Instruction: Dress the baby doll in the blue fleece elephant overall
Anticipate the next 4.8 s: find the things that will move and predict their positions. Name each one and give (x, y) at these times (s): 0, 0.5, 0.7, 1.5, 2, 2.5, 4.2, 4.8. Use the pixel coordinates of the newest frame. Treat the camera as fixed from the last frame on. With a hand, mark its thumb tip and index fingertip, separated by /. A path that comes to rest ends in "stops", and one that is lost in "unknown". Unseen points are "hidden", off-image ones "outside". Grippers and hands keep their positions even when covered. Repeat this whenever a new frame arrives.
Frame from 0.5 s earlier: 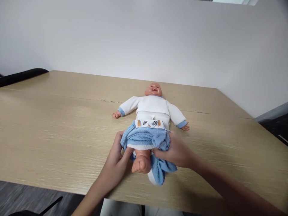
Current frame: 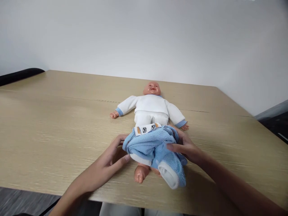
blue fleece elephant overall: (154, 150) (160, 154) (162, 154) (163, 154) (164, 154) (166, 157) (165, 151) (160, 147)
left hand: (132, 152)/(135, 138) (164, 137)/(165, 125) (169, 140)/(166, 132) (163, 148)/(168, 140) (164, 146)/(165, 141) (154, 159)/(161, 152) (155, 160)/(159, 153) (160, 152)/(161, 149)
right hand: (166, 147)/(159, 131) (172, 134)/(166, 130) (171, 137)/(168, 132) (176, 144)/(171, 147) (177, 137)/(171, 140) (178, 145)/(172, 146) unknown

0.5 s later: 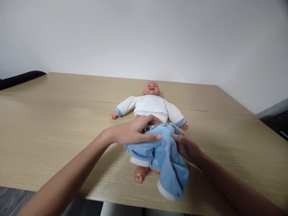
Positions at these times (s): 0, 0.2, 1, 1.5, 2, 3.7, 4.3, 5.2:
blue fleece elephant overall: (158, 155) (161, 155) (161, 154) (162, 154) (164, 157) (163, 152) (158, 147) (159, 146)
left hand: (162, 137)/(164, 126) (167, 140)/(164, 133) (161, 148)/(167, 141) (163, 146)/(164, 141) (152, 160)/(159, 152) (153, 161)/(158, 153) (158, 153)/(160, 149) (157, 151)/(160, 147)
right hand: (170, 134)/(164, 130) (170, 137)/(167, 132) (175, 144)/(170, 148) (176, 137)/(170, 141) (177, 145)/(171, 146) unknown

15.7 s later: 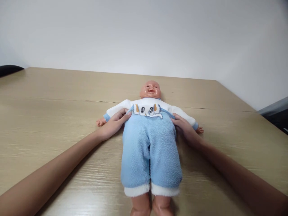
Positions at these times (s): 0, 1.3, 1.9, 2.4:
blue fleece elephant overall: (150, 146) (153, 140) (151, 143) (152, 145)
left hand: (132, 113)/(133, 118) (133, 116)/(131, 120) (130, 112)/(127, 117) (129, 111)/(128, 115)

